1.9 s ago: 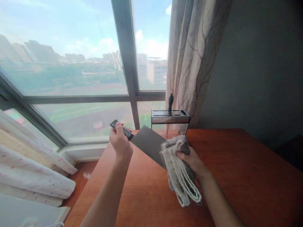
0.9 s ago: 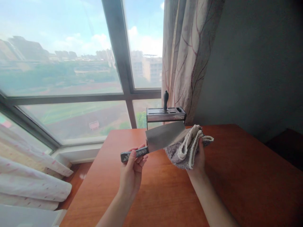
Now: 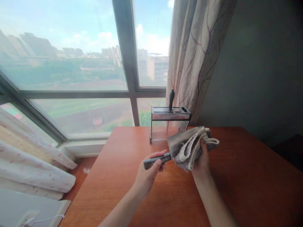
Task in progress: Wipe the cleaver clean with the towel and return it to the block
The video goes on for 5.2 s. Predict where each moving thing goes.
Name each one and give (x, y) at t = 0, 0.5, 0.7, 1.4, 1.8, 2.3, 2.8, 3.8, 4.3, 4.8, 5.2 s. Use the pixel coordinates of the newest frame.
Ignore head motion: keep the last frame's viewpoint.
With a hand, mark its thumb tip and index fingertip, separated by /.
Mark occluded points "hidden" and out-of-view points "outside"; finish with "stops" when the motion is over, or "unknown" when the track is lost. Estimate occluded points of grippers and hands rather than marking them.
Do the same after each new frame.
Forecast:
steel cleaver with black handle: (176, 143) (188, 132) (178, 136) (190, 131) (187, 131) (193, 131) (179, 140) (166, 156) (162, 155) (162, 153) (173, 151)
folded gray and cream towel: (193, 147) (173, 152) (185, 148) (175, 151) (167, 154) (172, 152) (153, 148) (145, 147) (139, 144) (129, 143) (125, 141)
left hand: (161, 160)/(163, 154) (159, 159)/(158, 153) (159, 159)/(159, 153) (161, 159)/(162, 154) (157, 155)/(152, 143) (181, 184)/(178, 159) (149, 147)/(149, 140) (144, 142)/(145, 138) (134, 138)/(135, 133) (121, 137)/(126, 132) (120, 139)/(124, 133)
right hand: (200, 139)/(194, 135) (180, 144)/(176, 142) (192, 140)/(188, 137) (183, 143)/(179, 142) (174, 144)/(170, 142) (181, 143)/(176, 140) (159, 151)/(161, 142) (166, 165)/(166, 174) (171, 168)/(173, 179) (179, 163)/(181, 170) (190, 164)/(192, 174)

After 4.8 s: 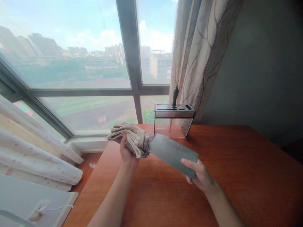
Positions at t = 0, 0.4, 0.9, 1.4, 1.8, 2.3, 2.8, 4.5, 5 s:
steel cleaver with black handle: (165, 150) (176, 149) (168, 156) (172, 154) (172, 153) (174, 154) (168, 156) (165, 152) (166, 156)
folded gray and cream towel: (133, 139) (129, 138) (143, 143) (133, 139) (136, 141) (145, 142) (143, 141) (143, 139) (129, 133)
left hand: (125, 134)/(130, 129) (124, 135)/(128, 130) (145, 140)/(147, 136) (127, 135)/(132, 129) (130, 136)/(134, 130) (140, 138)/(144, 134) (133, 137)/(143, 133) (144, 144)/(144, 146) (127, 136)/(130, 135)
right hand: (182, 160)/(184, 167) (193, 162)/(195, 171) (177, 171)/(179, 184) (190, 164)/(192, 174) (186, 166)/(188, 177) (185, 167)/(185, 178) (175, 174)/(179, 185) (177, 167)/(178, 181) (182, 170)/(185, 182)

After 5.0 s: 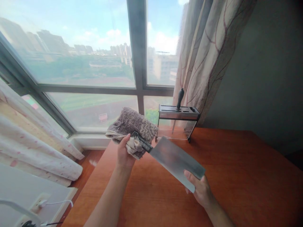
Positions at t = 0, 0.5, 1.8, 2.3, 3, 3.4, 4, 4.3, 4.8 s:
steel cleaver with black handle: (169, 156) (177, 149) (175, 156) (175, 156) (173, 158) (175, 153) (174, 154) (166, 161) (168, 159)
folded gray and cream towel: (133, 131) hidden (142, 140) (141, 136) (138, 144) (144, 141) (152, 144) (141, 139) (141, 141)
right hand: (185, 171)/(188, 184) (190, 165)/(191, 175) (193, 163)/(196, 171) (193, 168)/(193, 177) (193, 165)/(199, 179) (193, 164)/(199, 177) (186, 173)/(186, 182) (180, 181)/(176, 182) (183, 173)/(183, 186)

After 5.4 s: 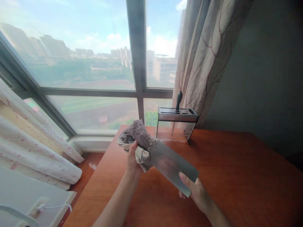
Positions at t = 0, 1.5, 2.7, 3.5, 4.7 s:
steel cleaver with black handle: (165, 161) (159, 168) (164, 169) (165, 168) (175, 162)
folded gray and cream towel: (138, 143) (137, 144) (146, 143) (142, 141) (141, 141)
left hand: (139, 141)/(143, 137) (136, 138)/(136, 139) (149, 142)/(144, 137) (143, 140)/(141, 139) (141, 140)/(138, 134)
right hand: (180, 174)/(179, 186) (175, 184)/(166, 173) (175, 186)/(167, 184) (179, 187)/(176, 195) (194, 173)/(194, 185)

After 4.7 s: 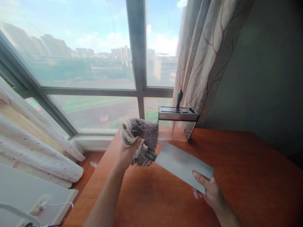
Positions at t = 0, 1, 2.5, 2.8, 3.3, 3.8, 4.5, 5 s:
steel cleaver with black handle: (175, 161) (175, 162) (177, 162) (181, 157) (179, 156) (171, 161) (160, 168) (160, 160)
folded gray and cream towel: (141, 140) (142, 142) (144, 144) (150, 144) (154, 146) (144, 142) (142, 144) (132, 140)
left hand: (141, 139)/(138, 134) (139, 138)/(146, 137) (139, 140)/(149, 134) (147, 142)/(158, 140) (151, 145)/(156, 145) (145, 147)/(144, 149) (143, 141)/(139, 137) (132, 143)/(134, 139)
right hand: (194, 172)/(194, 184) (196, 168)/(196, 176) (197, 171)/(199, 175) (198, 169)/(198, 173) (189, 175)/(188, 185) (188, 175)/(186, 188) (176, 186)/(167, 176) (180, 173)/(174, 179)

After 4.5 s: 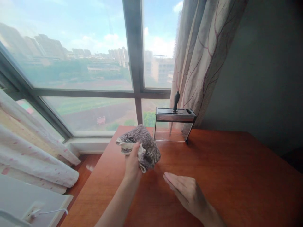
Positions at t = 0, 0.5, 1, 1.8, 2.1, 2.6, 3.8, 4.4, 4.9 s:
steel cleaver with black handle: (159, 170) (159, 162) (162, 163) (163, 173) (163, 173) (160, 173) (168, 164) (168, 163) (165, 174)
folded gray and cream towel: (140, 146) (130, 142) (132, 142) (140, 144) (140, 144) (128, 141) (131, 143) (137, 146) (145, 147)
left hand: (140, 143)/(137, 139) (130, 145)/(132, 142) (133, 146)/(135, 144) (142, 143)/(137, 139) (141, 142)/(137, 139) (130, 138)/(128, 138) (129, 143)/(130, 141) (138, 142)/(141, 141) (147, 146)/(143, 145)
right hand: (174, 188)/(165, 178) (178, 175)/(173, 181) (180, 172)/(178, 178) (175, 189)/(167, 182) (174, 189)/(166, 188) (177, 192)/(174, 199) (187, 169)/(186, 174) (184, 176)/(180, 185) (174, 191)/(170, 198)

